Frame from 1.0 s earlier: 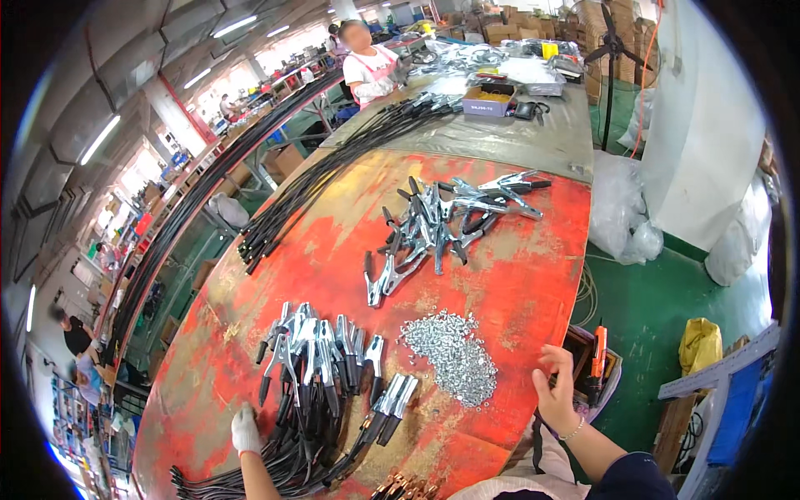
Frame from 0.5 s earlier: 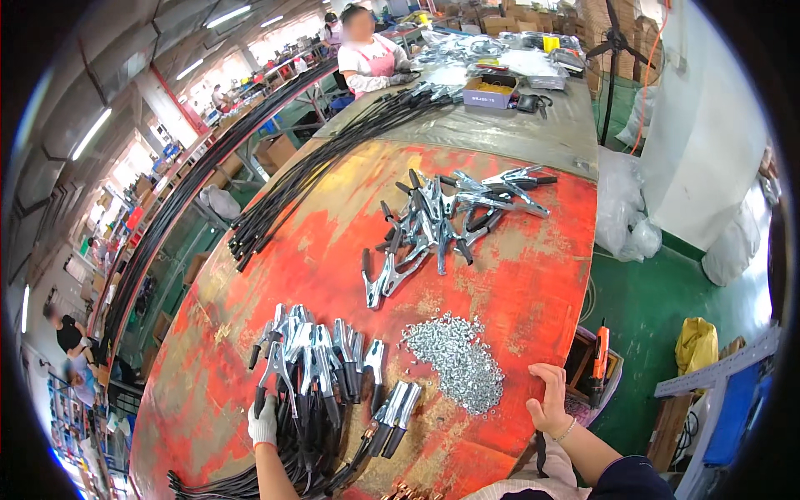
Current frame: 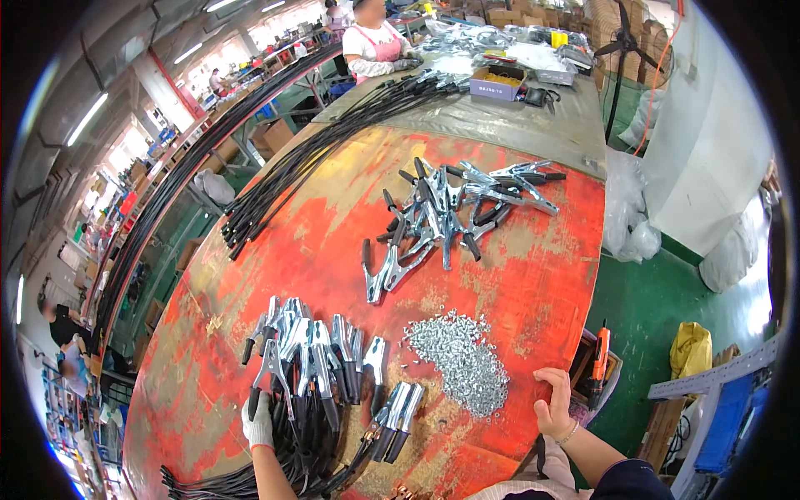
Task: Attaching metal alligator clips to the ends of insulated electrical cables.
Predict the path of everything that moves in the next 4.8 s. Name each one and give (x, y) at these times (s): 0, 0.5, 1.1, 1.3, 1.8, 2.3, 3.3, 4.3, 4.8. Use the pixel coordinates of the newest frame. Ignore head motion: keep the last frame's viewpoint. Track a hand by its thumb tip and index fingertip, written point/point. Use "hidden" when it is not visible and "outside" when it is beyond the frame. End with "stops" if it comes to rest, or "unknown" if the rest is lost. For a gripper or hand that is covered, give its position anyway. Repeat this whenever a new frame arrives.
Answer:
left hand: (264, 395)/(268, 398) (259, 394)/(263, 397) (274, 396)/(272, 402) (275, 398)/(271, 404) (277, 394)/(273, 400) (268, 395)/(265, 400) (279, 415)/(272, 413) (252, 399)/(256, 389) (276, 397)/(272, 394)
right hand: (534, 402)/(540, 375) (535, 402)/(538, 378) (530, 398)/(534, 376) (529, 399)/(533, 378) (534, 391)/(535, 374) (539, 385)/(545, 363) (519, 379)/(488, 383) (580, 377)/(581, 363) (560, 347)/(558, 337)

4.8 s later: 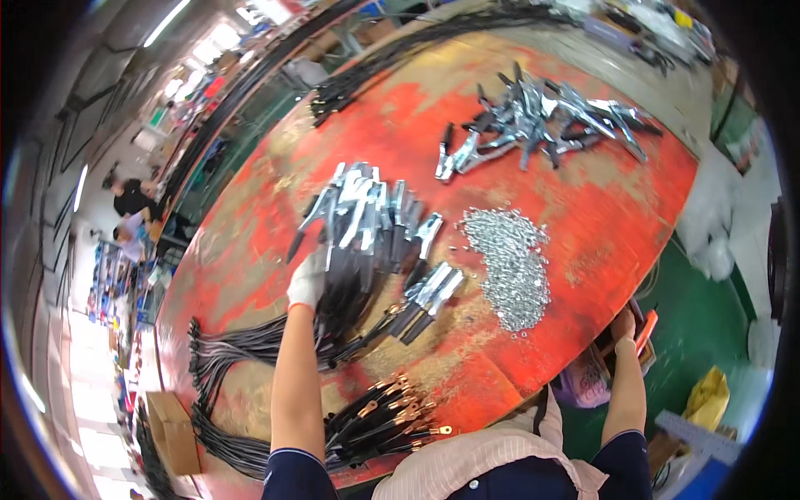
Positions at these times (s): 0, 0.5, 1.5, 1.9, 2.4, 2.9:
metal alligator clip with black grips: (328, 194) (328, 194) (328, 194) (328, 194) (319, 211) (198, 275)
bundle of black cables with metal clips attached: (350, 272) (353, 284) (362, 300) (348, 306) stops
left hand: (323, 255)/(321, 254) (329, 257)/(326, 266) (352, 256)/(350, 249) (346, 246)/(344, 245) (333, 231)/(330, 230) (262, 295)/(257, 292)
right hand: (609, 312)/(611, 301) (602, 310)/(609, 304) (633, 321)/(636, 315) (640, 313)/(645, 304) (652, 318)/(661, 316) (643, 279)/(643, 260)

